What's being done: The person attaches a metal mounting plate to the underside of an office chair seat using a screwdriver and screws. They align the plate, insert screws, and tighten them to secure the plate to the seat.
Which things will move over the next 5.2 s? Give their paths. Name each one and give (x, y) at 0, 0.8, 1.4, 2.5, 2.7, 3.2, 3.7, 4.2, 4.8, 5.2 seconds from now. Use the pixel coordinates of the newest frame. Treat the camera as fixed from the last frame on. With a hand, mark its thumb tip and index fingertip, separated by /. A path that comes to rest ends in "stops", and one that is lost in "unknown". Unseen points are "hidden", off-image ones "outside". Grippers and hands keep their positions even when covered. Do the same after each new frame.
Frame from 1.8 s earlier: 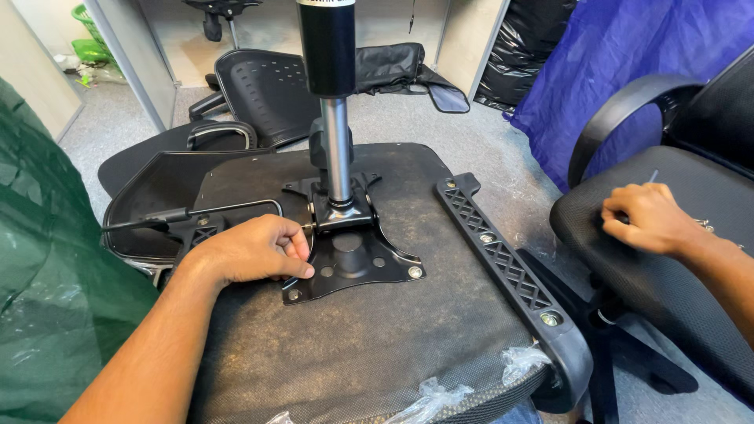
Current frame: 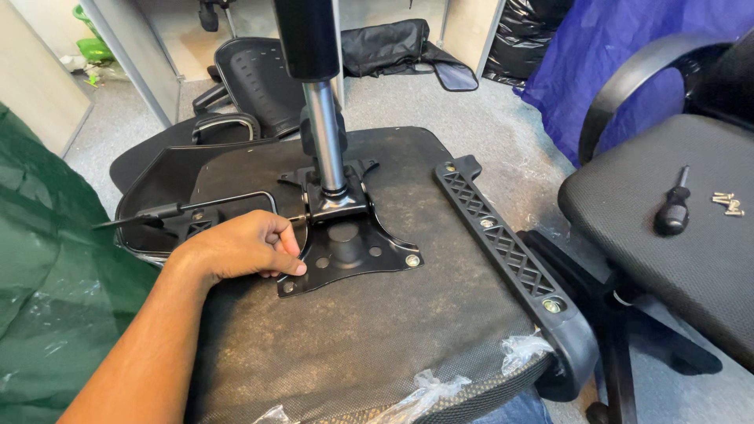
short silver screw: hidden hidden hidden hidden hidden hidden hidden hidden (751, 219) (733, 197)
left hand: (303, 272)/(293, 261) (280, 283)/(280, 269) (276, 289)/(278, 273) (275, 294)/(278, 272) (275, 295)/(278, 271) (281, 292)/(279, 273) (284, 291)/(281, 272) (298, 275)/(276, 274) (295, 274)/(267, 279) (293, 275)/(263, 280)
right hand: (721, 221)/(727, 220) (437, 228)/(436, 221) (298, 283)/(291, 273) (286, 292)/(271, 264) (289, 295)/(271, 261) (295, 290)/(280, 265) (312, 255)/(297, 225) (514, 135)/(515, 114) outside (732, 214)/(753, 207)

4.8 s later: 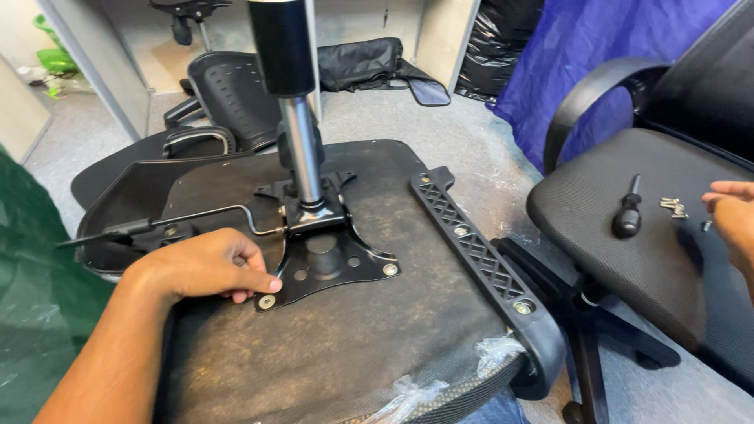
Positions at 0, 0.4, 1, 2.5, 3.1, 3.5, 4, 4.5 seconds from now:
short silver screw: (707, 225) (690, 205) (660, 169) (255, 299) (260, 307) (264, 307) stops
left hand: (281, 288)/(252, 293) (279, 289)/(248, 295) (276, 302)/(254, 295) (257, 307)/(260, 293) (251, 310)/(258, 294) (262, 315)/(263, 300) (257, 317)/(272, 298) (257, 321)/(268, 300)
right hand: (715, 196)/(719, 190) (690, 221)/(708, 214) (669, 176)/(690, 160) (266, 294)/(256, 288) (264, 310)/(258, 304) (291, 267)/(276, 248) (555, 182)/(568, 171) (626, 223)/(642, 210)

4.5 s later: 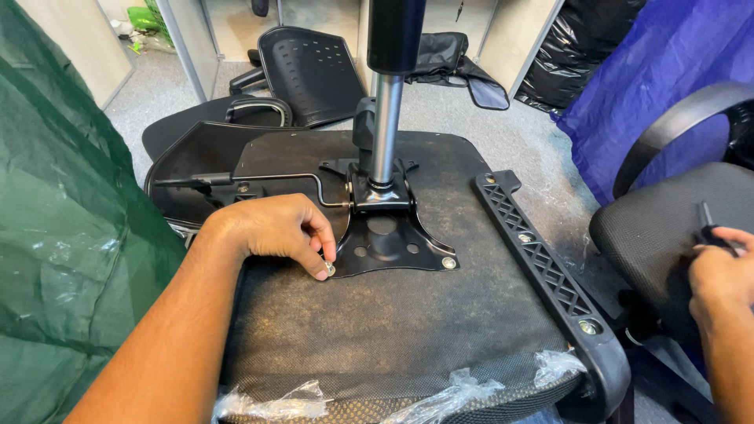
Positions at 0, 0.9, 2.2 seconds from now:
black-handled screwdriver: (712, 236) (493, 115) (279, 158)
right hand: (693, 252)/(714, 241) (516, 95)/(563, 31) (307, 153)/(296, 76)

